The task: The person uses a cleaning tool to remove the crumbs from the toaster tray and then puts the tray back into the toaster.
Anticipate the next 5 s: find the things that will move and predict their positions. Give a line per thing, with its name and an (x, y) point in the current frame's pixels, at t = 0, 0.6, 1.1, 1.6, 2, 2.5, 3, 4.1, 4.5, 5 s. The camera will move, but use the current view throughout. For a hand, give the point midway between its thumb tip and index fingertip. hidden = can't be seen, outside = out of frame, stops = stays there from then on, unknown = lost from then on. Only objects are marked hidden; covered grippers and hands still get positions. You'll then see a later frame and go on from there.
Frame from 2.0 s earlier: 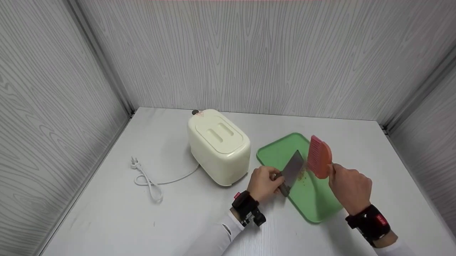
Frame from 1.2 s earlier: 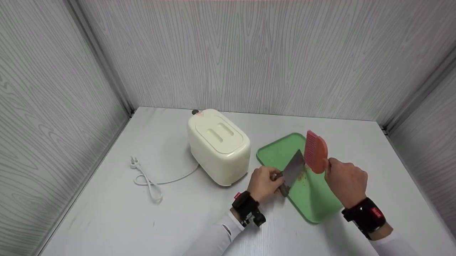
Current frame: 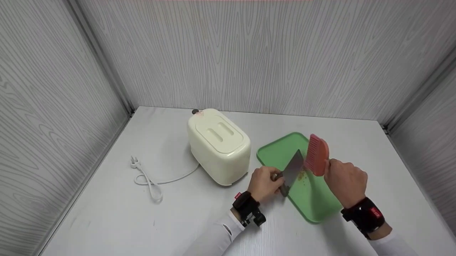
orange brush with pink bristles: (321, 158) (325, 157) (320, 162) (310, 171) (307, 172) (311, 165) (314, 161) (330, 147) (323, 158) (325, 159)
metal toaster crumb tray: (292, 171) (291, 171) (290, 172) (285, 175) (284, 184) (289, 176) (290, 174) stops
right hand: (327, 166) (334, 167) (329, 166) (320, 172) (316, 171) (320, 166) (322, 162) (337, 152) (336, 160) (336, 159)

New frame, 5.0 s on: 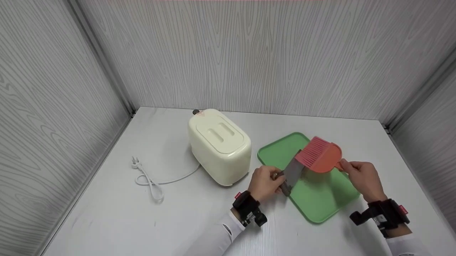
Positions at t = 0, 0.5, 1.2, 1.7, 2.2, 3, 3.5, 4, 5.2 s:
right hand: (337, 159) (344, 161) (331, 159) (334, 162) (330, 166) (329, 167) (335, 167) (328, 163) (328, 171)

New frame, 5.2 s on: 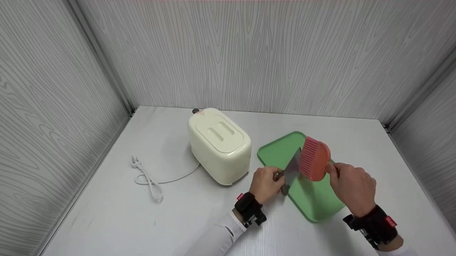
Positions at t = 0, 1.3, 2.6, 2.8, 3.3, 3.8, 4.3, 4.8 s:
orange brush with pink bristles: (318, 161) (322, 159) (314, 158) (316, 158) (323, 157) (333, 154) (344, 154) (353, 153)
metal toaster crumb tray: (291, 171) (293, 170) (292, 170) (292, 171) (293, 170) (292, 169) (289, 170) (281, 170)
left hand: (281, 171) (281, 171) (281, 171) (281, 171) (281, 171) (280, 170) (276, 173) (268, 174)
right hand: (328, 170) (330, 169) (322, 168) (324, 169) (331, 168) (341, 163) (352, 165) (363, 165)

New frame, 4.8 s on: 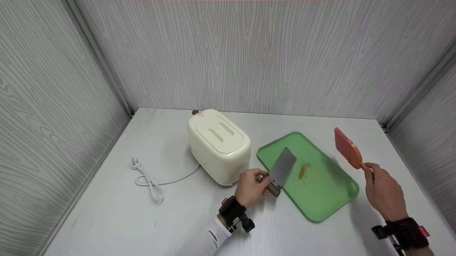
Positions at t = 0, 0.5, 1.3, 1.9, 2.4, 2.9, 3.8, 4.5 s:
orange brush with pink bristles: (352, 153) (359, 153) (358, 160) (359, 164) stops
right hand: (361, 164) (370, 164) (367, 167) (364, 172) (366, 175) (363, 175) (340, 165) (295, 179)

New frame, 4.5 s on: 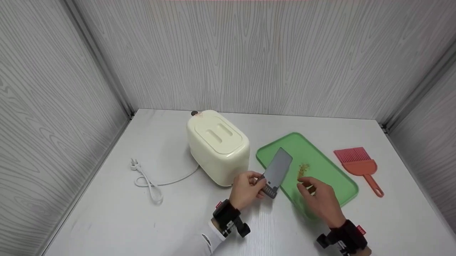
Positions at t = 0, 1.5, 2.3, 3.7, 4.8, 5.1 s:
metal toaster crumb tray: (277, 171) (277, 168) (274, 171) (273, 176) (261, 202) (259, 202)
left hand: (263, 176) (264, 177) (268, 189) (260, 178) (230, 160) (230, 158)
right hand: (294, 180) (268, 185) (277, 188) (281, 190) (274, 215) (272, 215)

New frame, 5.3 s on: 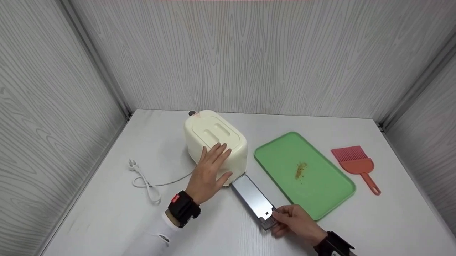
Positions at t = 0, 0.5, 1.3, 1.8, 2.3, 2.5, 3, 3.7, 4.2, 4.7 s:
metal toaster crumb tray: (254, 200) (252, 200) (248, 193) (245, 190) (243, 188) (242, 187) (241, 185) (240, 181) stops
right hand: (267, 214) (266, 213) (261, 207) (259, 203) (256, 200) (255, 199) (252, 195) (250, 190) (247, 186) (244, 182)

